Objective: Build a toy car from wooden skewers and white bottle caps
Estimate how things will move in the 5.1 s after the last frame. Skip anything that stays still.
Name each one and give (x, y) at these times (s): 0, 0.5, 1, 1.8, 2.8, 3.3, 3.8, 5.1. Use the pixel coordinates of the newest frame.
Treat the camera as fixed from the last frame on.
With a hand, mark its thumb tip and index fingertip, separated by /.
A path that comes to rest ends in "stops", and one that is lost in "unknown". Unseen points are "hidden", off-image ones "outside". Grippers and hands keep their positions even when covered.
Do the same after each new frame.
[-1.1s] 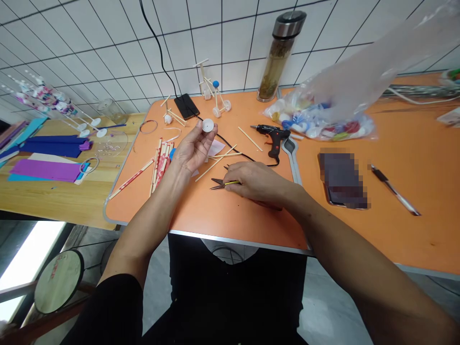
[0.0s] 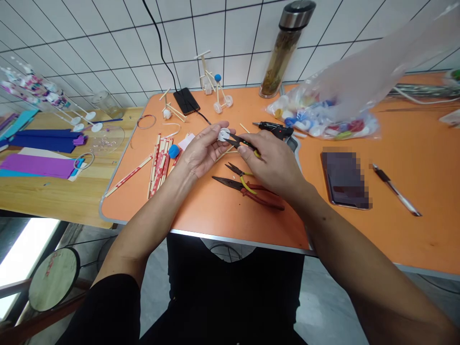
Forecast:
yellow and black thread snips: (241, 143) (236, 142) (235, 142) (236, 140) (240, 144) (240, 143) (233, 139) (237, 142)
left hand: (222, 124)/(227, 125) (225, 126)/(229, 128) (224, 126)/(230, 128) (228, 128)/(235, 127) (230, 130)/(232, 124) (231, 132)/(233, 125) (232, 126)/(230, 122) (234, 134)/(232, 125)
right hand: (241, 145)/(236, 145) (242, 149)/(240, 146) (242, 149)/(240, 146) (245, 148)/(241, 143) (234, 144)/(229, 150) (236, 146)/(231, 149) (236, 147)/(233, 142) (232, 146)/(229, 151)

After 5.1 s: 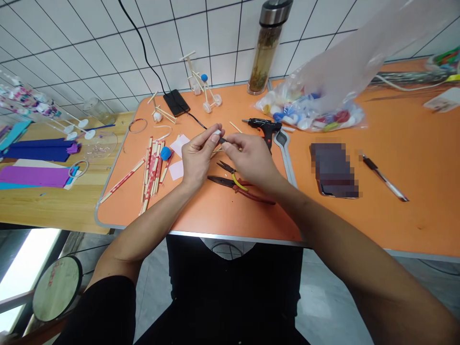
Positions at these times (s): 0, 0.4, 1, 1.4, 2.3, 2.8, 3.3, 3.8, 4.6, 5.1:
yellow and black thread snips: (224, 141) (223, 138) (222, 140) (226, 139) (233, 137) (222, 138) stops
white bottle cap: (218, 133) (217, 131) (218, 132) (209, 128) (203, 126) (212, 129) (215, 130) (218, 132) (220, 126) (217, 129)
left hand: (219, 134)/(218, 124) (218, 131)/(217, 124) (218, 132)/(217, 126) (207, 122)/(210, 121) (194, 115)/(206, 120) (206, 121)/(216, 122) (211, 125)/(217, 121) (218, 134)/(218, 124) stops
right hand: (219, 145)/(217, 150) (224, 147)/(221, 142) (223, 147)/(220, 143) (223, 143)/(220, 148) (230, 142)/(226, 137) (226, 145)/(224, 143) (225, 144)/(221, 141) (225, 145)/(220, 142) (222, 137)/(223, 144) (220, 139)/(218, 145)

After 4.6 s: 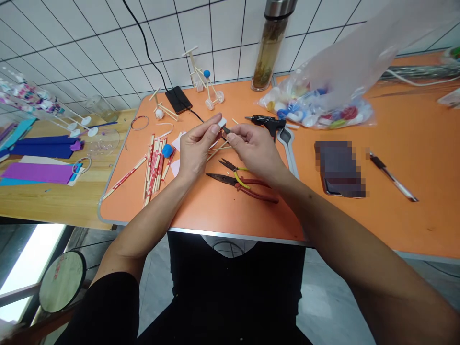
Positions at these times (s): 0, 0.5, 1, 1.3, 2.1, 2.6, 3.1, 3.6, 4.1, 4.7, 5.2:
yellow and black thread snips: (228, 133) (224, 135) (226, 139) (232, 136) (226, 136) (224, 134) (232, 134) (233, 135) (229, 141) (227, 174) (227, 174)
white bottle cap: (222, 123) (218, 125) (222, 127) (220, 123) (221, 128) (219, 126) (221, 122) (222, 124) (215, 118) (195, 115) (197, 117)
left hand: (219, 126)/(220, 117) (220, 127)/(220, 119) (224, 130)/(223, 121) (219, 125)/(219, 119) (223, 128)/(220, 123) (222, 127)/(219, 121) (221, 126)/(219, 118) (222, 126)/(220, 119) (211, 116)/(209, 112) (192, 108)/(196, 110) (192, 110)/(197, 116)
right hand: (224, 133)/(224, 140) (222, 135)/(220, 142) (224, 140)/(222, 148) (225, 136)/(224, 140) (222, 142)/(222, 143) (226, 143)/(223, 140) (224, 137)/(224, 139) (225, 135)/(226, 140) (219, 138)/(220, 151) (236, 148)/(233, 154) (227, 148)/(226, 150)

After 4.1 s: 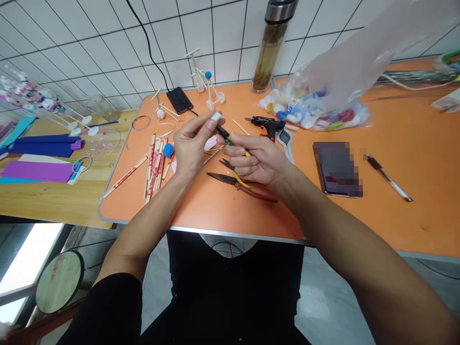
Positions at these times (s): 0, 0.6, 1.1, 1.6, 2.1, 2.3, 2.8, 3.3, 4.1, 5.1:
yellow and black thread snips: (231, 141) (228, 174) stops
white bottle cap: (217, 118) (198, 115) (199, 117) (181, 107) (225, 125) (228, 127) (226, 127) (225, 129) (230, 135) (230, 137)
white bottle cap: hidden (201, 152) (201, 152) (216, 100) (302, 76) (295, 84) (287, 109) (277, 127) (269, 148) (276, 145)
wooden skewer: hidden (216, 150) (216, 150) (225, 120) (263, 101) (259, 106) (254, 118) (248, 127) (247, 141) (251, 140)
left hand: (213, 116)/(211, 112) (194, 108)/(198, 110) (195, 111)/(199, 116) (175, 99)/(179, 99) (224, 123)/(224, 118) (226, 126)/(226, 120) (221, 128)/(222, 123) (219, 131)/(221, 120) (226, 134)/(229, 132) (229, 132)/(228, 134)
right hand: (221, 137)/(222, 151) (237, 148)/(234, 154) (228, 148)/(227, 151) (232, 136)/(228, 132) (233, 109)/(242, 114) (230, 114)/(236, 118) (232, 123)/(234, 125) (230, 129)/(229, 131) (232, 140)/(234, 143) (232, 141)/(233, 143)

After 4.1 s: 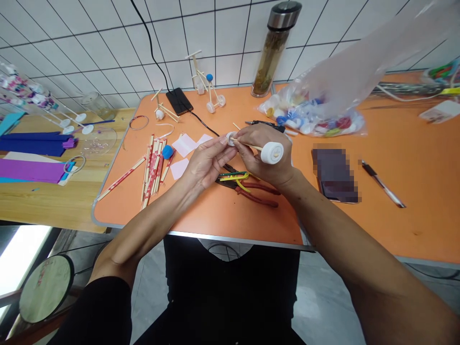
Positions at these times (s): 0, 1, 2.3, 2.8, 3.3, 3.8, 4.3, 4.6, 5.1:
white bottle cap: (231, 139) (232, 140) (220, 126) (199, 124) (204, 129) (180, 115) (202, 125) (212, 129) (211, 129)
white bottle cap: (272, 153) (280, 150) (259, 111) (242, 124) (242, 128) (220, 108) hidden hidden hidden
wooden skewer: (250, 146) (255, 145) (239, 118) (221, 124) (223, 128) (201, 112) (221, 126) (225, 131) (223, 132)
left hand: (228, 138)/(231, 136) (231, 136)/(230, 137) (210, 120)/(214, 112) (196, 122)/(204, 117) (201, 129)/(207, 124) (178, 114)/(185, 104) (201, 120)/(206, 117) (210, 123)/(217, 121) (204, 119)/(212, 116)
right hand: (234, 144)/(236, 147) (234, 145)/(235, 147) (236, 125)/(233, 134) (248, 117)/(251, 119) (241, 129)/(245, 121) (234, 141)/(231, 141) (234, 125)/(229, 117) (232, 132)/(227, 137) (227, 133)/(222, 136)

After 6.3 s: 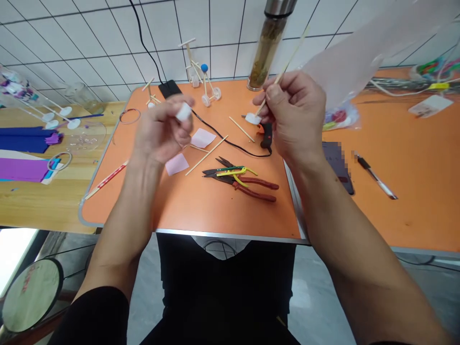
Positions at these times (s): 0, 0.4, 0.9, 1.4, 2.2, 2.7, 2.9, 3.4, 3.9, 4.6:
white bottle cap: (184, 112) (218, 148) (173, 117) (167, 124) (169, 127) hidden hidden hidden hidden hidden
white bottle cap: (252, 119) (217, 114) (176, 108) (175, 113) (172, 120) hidden hidden hidden hidden hidden
wooden skewer: (281, 75) (247, 106) (221, 127) hidden hidden (207, 154) stops
short wooden skewer piece: (199, 149) (199, 149) (199, 149) (204, 135) (211, 116) (219, 106) (216, 108) (214, 111) (210, 90) (208, 94)
left hand: (177, 105)/(186, 107) (239, 123)/(229, 134) (181, 84)/(182, 101) (170, 95)/(167, 103) (175, 110)/(169, 113) (202, 116)/(200, 110) (202, 118)/(202, 110) (195, 128)/(199, 123) (195, 131)/(198, 125) (196, 133)/(198, 130)
right hand: (265, 80)/(267, 95) (234, 101)/(237, 120) (231, 136)/(231, 141) (194, 148)/(196, 147) (218, 106)/(220, 104) (224, 100)/(227, 95) (228, 104)/(224, 103) (219, 108)/(219, 110) (216, 84)/(214, 83) (212, 90)/(211, 90)

